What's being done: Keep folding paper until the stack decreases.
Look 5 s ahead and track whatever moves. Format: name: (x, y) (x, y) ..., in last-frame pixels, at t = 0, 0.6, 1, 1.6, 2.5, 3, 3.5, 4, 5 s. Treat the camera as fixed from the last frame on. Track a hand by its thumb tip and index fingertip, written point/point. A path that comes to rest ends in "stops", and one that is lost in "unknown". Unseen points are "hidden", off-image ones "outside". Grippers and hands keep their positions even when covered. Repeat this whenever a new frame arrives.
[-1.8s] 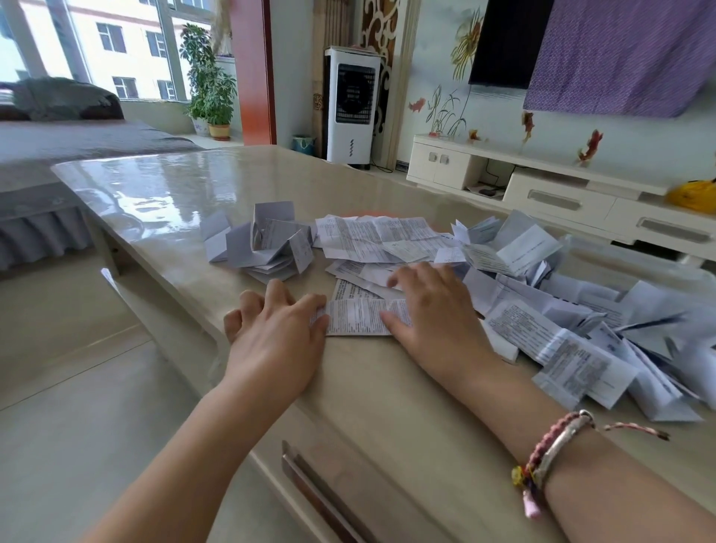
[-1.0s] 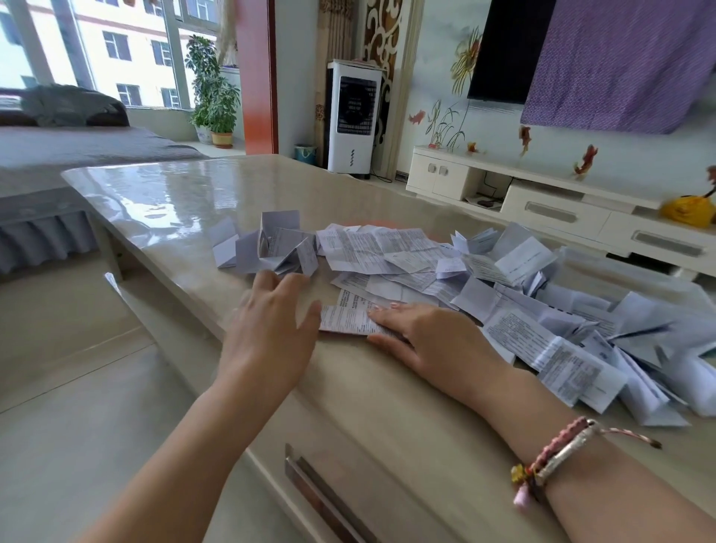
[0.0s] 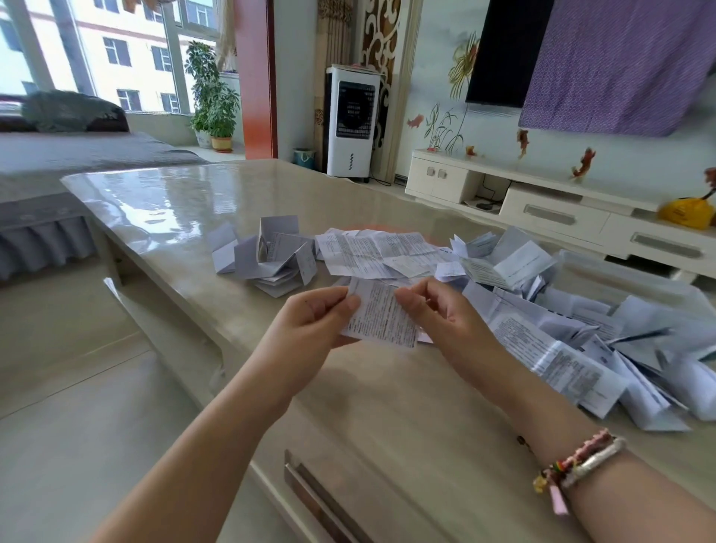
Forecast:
printed paper leaflet: (380, 313) (372, 326) (312, 277) (206, 252) (214, 248) (204, 249) (206, 257) stops
printed paper leaflet: (373, 251) (373, 251) (373, 251) (373, 251) (371, 252) (357, 201) (362, 295) (387, 312) (366, 337)
left hand: (357, 301)/(378, 305) (353, 287)/(367, 305) (288, 267)/(299, 280) (188, 255)/(168, 255) (206, 250)/(173, 238) (221, 260)/(180, 235) (321, 329)/(330, 292) (356, 312)/(347, 288) (352, 337)/(354, 320)
right hand: (398, 292)/(402, 309) (391, 302)/(408, 326) (383, 279)/(375, 305) (331, 271)/(327, 278) (333, 273)/(349, 251) (377, 212)/(362, 211) (397, 313)/(374, 313) (441, 278)/(420, 282) (372, 375)/(366, 323)

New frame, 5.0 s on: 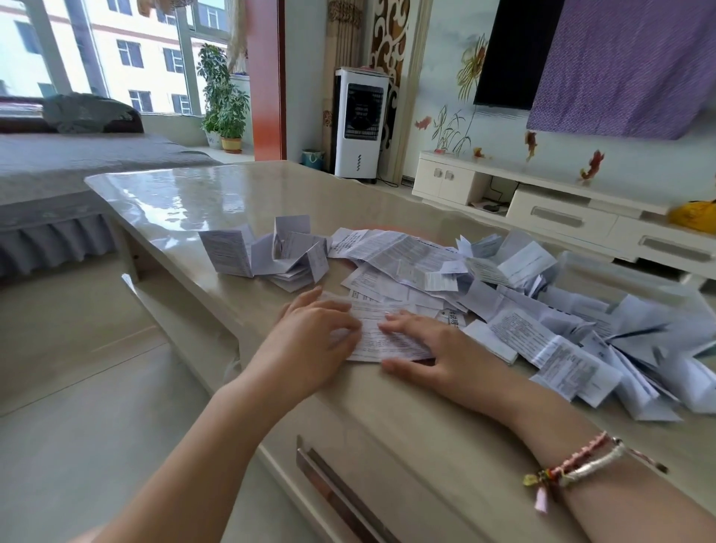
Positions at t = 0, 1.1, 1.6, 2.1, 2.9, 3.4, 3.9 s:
printed paper leaflet: (375, 331) (380, 327) (371, 334) (373, 334) (377, 323) (391, 321) (391, 325)
left hand: (362, 330)/(363, 314) (354, 313)/(348, 301) (333, 309)/(323, 302) (343, 315)/(350, 315) (372, 319)/(360, 295) (392, 318)/(366, 273) (389, 321)/(391, 286)
right hand: (381, 364)/(375, 317) (396, 307)/(410, 309) (399, 314)/(403, 301) (377, 334)/(369, 291) (404, 328)/(396, 323) (393, 317)/(384, 326) (395, 329)/(382, 314)

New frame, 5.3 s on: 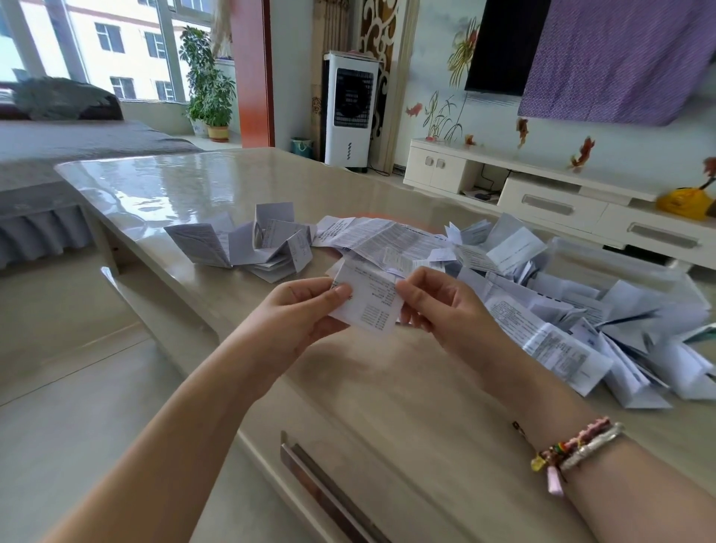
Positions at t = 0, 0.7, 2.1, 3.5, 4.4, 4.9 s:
printed paper leaflet: (368, 297) (331, 260) (313, 204) stops
printed paper leaflet: (397, 243) (397, 243) (362, 197) (364, 303) (376, 319) (380, 334)
left hand: (350, 289)/(369, 293) (278, 235)/(293, 258) (280, 261)/(295, 272) (327, 314)/(309, 259) (344, 299)/(341, 284) (322, 321)/(358, 315)
right hand: (396, 282)/(403, 303) (372, 266)/(347, 268) (382, 198)/(376, 215) (396, 322)/(398, 284) (401, 301)/(411, 316) (397, 325)/(402, 305)

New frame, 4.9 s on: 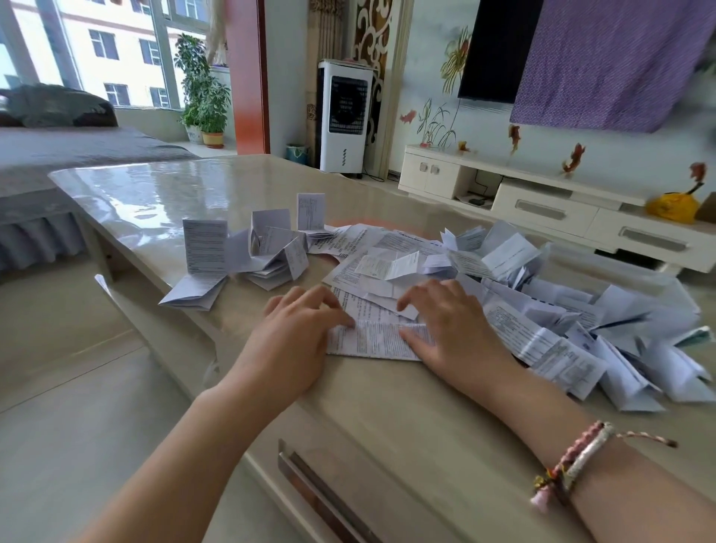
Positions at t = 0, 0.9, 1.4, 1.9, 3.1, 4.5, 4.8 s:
printed paper leaflet: (378, 340) (383, 320) (374, 317) (309, 295) (275, 283) stops
two-column printed leaflet: (371, 277) (371, 277) (371, 277) (363, 271) (365, 290) (383, 306) (381, 329)
left hand: (320, 328)/(355, 321) (394, 336)/(364, 261) (348, 306)/(363, 315) (278, 276)/(280, 262) (356, 330)/(352, 261) (338, 308)/(334, 287) (342, 330)/(343, 279)
right hand: (395, 332)/(399, 312) (395, 314)/(388, 319) (402, 311)/(401, 297) (345, 293)/(342, 274) (378, 320)/(372, 322) (426, 301)/(430, 326) (410, 334)/(437, 325)

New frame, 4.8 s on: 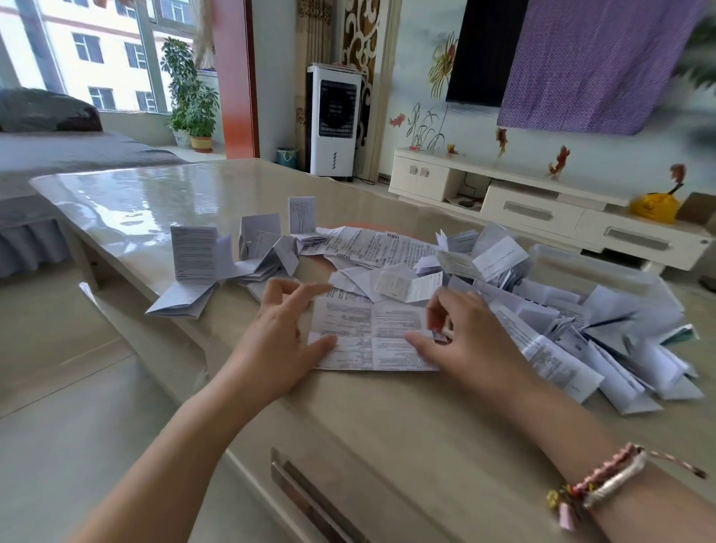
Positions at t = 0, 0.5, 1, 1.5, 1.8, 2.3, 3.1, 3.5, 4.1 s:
two-column printed leaflet: (373, 335) (371, 322) (356, 319) (330, 303) (326, 300) (359, 316) (673, 294) outside outside
small printed paper slip: (407, 287) (407, 287) (407, 287) hidden hidden hidden (428, 326) (428, 330) (413, 324)
left hand: (334, 335)/(335, 285) (340, 308)/(331, 282) (342, 300)/(329, 288) (303, 293)/(303, 280) (308, 282)/(312, 270) (347, 282)/(353, 304) (452, 343)/(435, 298) (445, 338)/(424, 296) (406, 313)/(419, 310)
right hand: (403, 338)/(429, 329) (402, 324)/(401, 337) (380, 324)/(373, 322) (403, 286)/(379, 302) (412, 274)/(365, 311) (375, 312)/(360, 291) (705, 284)/(668, 284) outside (709, 287)/(677, 300)

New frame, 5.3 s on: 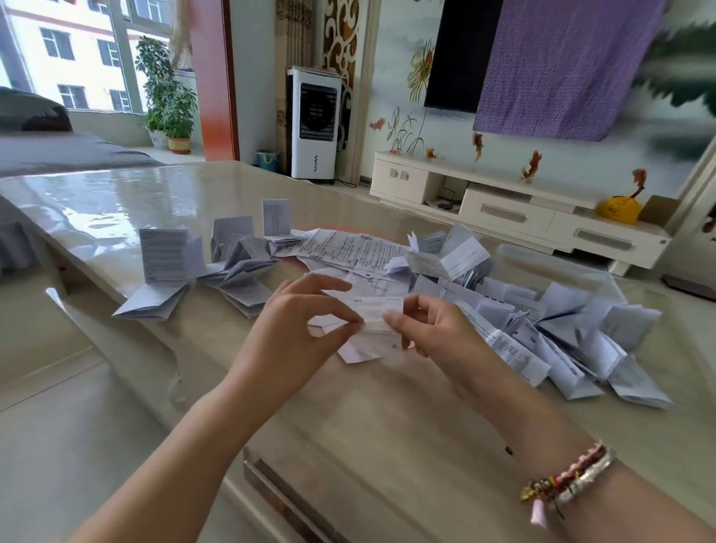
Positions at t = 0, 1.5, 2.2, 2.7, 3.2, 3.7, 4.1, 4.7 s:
small printed paper slip: (369, 316) (362, 346) (366, 356) (356, 338) (350, 343) (343, 342) (359, 323) (303, 327)
left hand: (360, 324)/(364, 314) (364, 362)/(352, 326) (360, 349)/(356, 337) (323, 282)/(351, 317) (341, 343)/(341, 299) (347, 347)/(349, 335) (348, 334)/(346, 286) (290, 306)/(299, 295)
right hand: (384, 313)/(381, 317) (370, 363)/(363, 325) (372, 355)/(372, 332) (378, 330)/(382, 326) (350, 364)/(352, 334) (364, 344)/(364, 341) (363, 333)/(366, 338) (362, 341)/(359, 326)

